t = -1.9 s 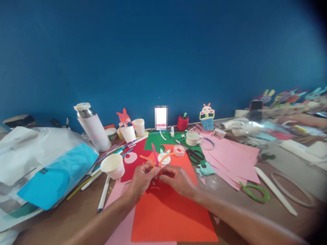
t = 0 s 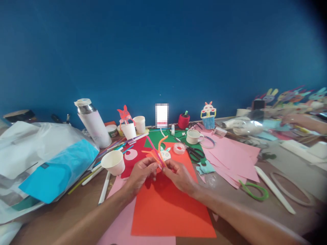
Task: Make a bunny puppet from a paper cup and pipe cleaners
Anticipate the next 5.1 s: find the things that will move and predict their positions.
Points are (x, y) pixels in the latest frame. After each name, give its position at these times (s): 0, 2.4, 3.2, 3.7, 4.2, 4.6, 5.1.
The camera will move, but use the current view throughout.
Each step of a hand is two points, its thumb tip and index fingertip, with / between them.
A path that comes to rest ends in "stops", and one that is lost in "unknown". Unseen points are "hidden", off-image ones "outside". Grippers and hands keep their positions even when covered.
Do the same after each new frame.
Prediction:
white paper cup: (113, 163) (121, 155) (158, 172) (161, 178) (161, 176) (162, 179) (165, 181)
pink straw with orange strips: (157, 154) (175, 151) (173, 163) (166, 169) (168, 165) (168, 168) (169, 178)
left hand: (157, 163)/(158, 163) (124, 161)/(126, 147) (160, 184)/(156, 155) (161, 191)/(162, 160) (163, 191)/(167, 166) (163, 192)/(166, 165) (166, 193)/(170, 169)
right hand: (164, 168)/(162, 170) (172, 154)/(170, 154) (170, 167)/(168, 166) (168, 173)/(164, 169) (168, 171)/(165, 165) (169, 174)/(166, 173) (166, 180)/(161, 179)

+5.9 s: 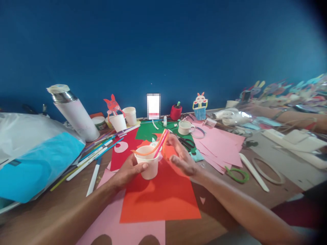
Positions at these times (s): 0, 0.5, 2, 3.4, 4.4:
white paper cup: (148, 163) (149, 164) (155, 168) (157, 170) (148, 167)
pink straw with orange strips: (160, 146) (160, 145) (169, 147) (160, 156) (156, 148)
left hand: (149, 165)/(155, 153) (151, 167)/(157, 156) (156, 182)/(157, 156) (160, 183)/(160, 165) (143, 172)/(149, 150)
right hand: (171, 157)/(162, 139) (173, 140)/(168, 136) (163, 158)/(158, 157) (161, 154)/(161, 159) (161, 158)/(157, 143)

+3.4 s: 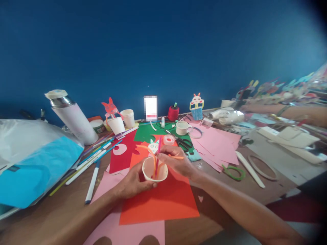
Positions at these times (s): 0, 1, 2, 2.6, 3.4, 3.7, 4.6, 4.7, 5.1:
white paper cup: (155, 170) (146, 167) (147, 170) (147, 170) (143, 162) (140, 157) (140, 160) stops
pink straw with orange strips: (158, 157) (154, 149) (145, 136) (150, 136) (154, 129) (149, 139) (141, 151) stops
left hand: (158, 183)/(159, 165) (141, 173)/(147, 151) (144, 157)/(145, 159) (143, 157)/(147, 148) (147, 172)/(147, 154) (145, 166)/(145, 151) (144, 171)/(145, 150) (145, 171)/(146, 151) (147, 170)/(147, 150)
right hand: (158, 155)/(158, 160) (159, 159)/(154, 144) (159, 140)/(155, 135) (151, 132)/(151, 133) (157, 128)/(158, 126) (153, 136)/(152, 133) (144, 153)/(143, 152) stops

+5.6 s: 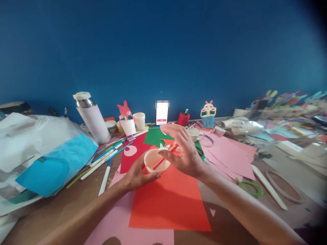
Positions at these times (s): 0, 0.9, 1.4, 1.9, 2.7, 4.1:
white paper cup: (156, 161) (151, 164) (152, 165) (154, 165) (151, 160) (148, 165)
pink straw with orange strips: (165, 156) (146, 174) hidden hidden hidden hidden
right hand: (161, 151)/(161, 133) (154, 168)/(152, 174) (155, 165)/(154, 171) (156, 167)/(157, 174) (155, 161)/(152, 166) (155, 160)/(160, 168)

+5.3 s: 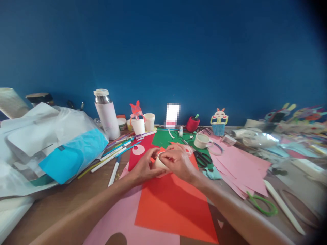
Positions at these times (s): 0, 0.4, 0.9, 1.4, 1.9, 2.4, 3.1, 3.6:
pink straw with orange strips: (152, 161) (153, 160) (155, 159) (156, 158) (163, 157) (172, 152) (171, 151) (174, 153)
left hand: (164, 168)/(163, 152) (159, 158)/(161, 158) (159, 157)/(160, 158) (156, 155)/(156, 156) (153, 153)/(154, 153) (153, 153)/(155, 153) (152, 153)/(153, 153) (156, 157)/(157, 155)
right hand: (163, 156)/(161, 162) (166, 155)/(167, 163) (165, 154)/(165, 163) (159, 163)/(161, 159) (162, 169)/(162, 153) (173, 155)/(171, 143) (167, 158)/(166, 152) (169, 159)/(168, 159)

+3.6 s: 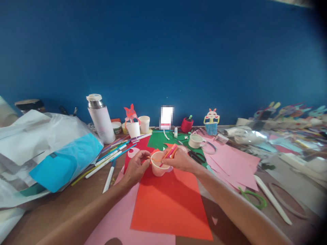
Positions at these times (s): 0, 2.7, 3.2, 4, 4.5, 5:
white paper cup: (159, 164) (158, 165) (158, 166) (155, 171) stops
pink straw with orange strips: (168, 155) (167, 156) (164, 154) (162, 156) (159, 155) (152, 156)
left hand: (150, 160)/(151, 157) (152, 159)/(151, 161) (150, 159)/(149, 162) (152, 162)/(155, 163) (154, 160)/(155, 150) (156, 154)/(154, 156)

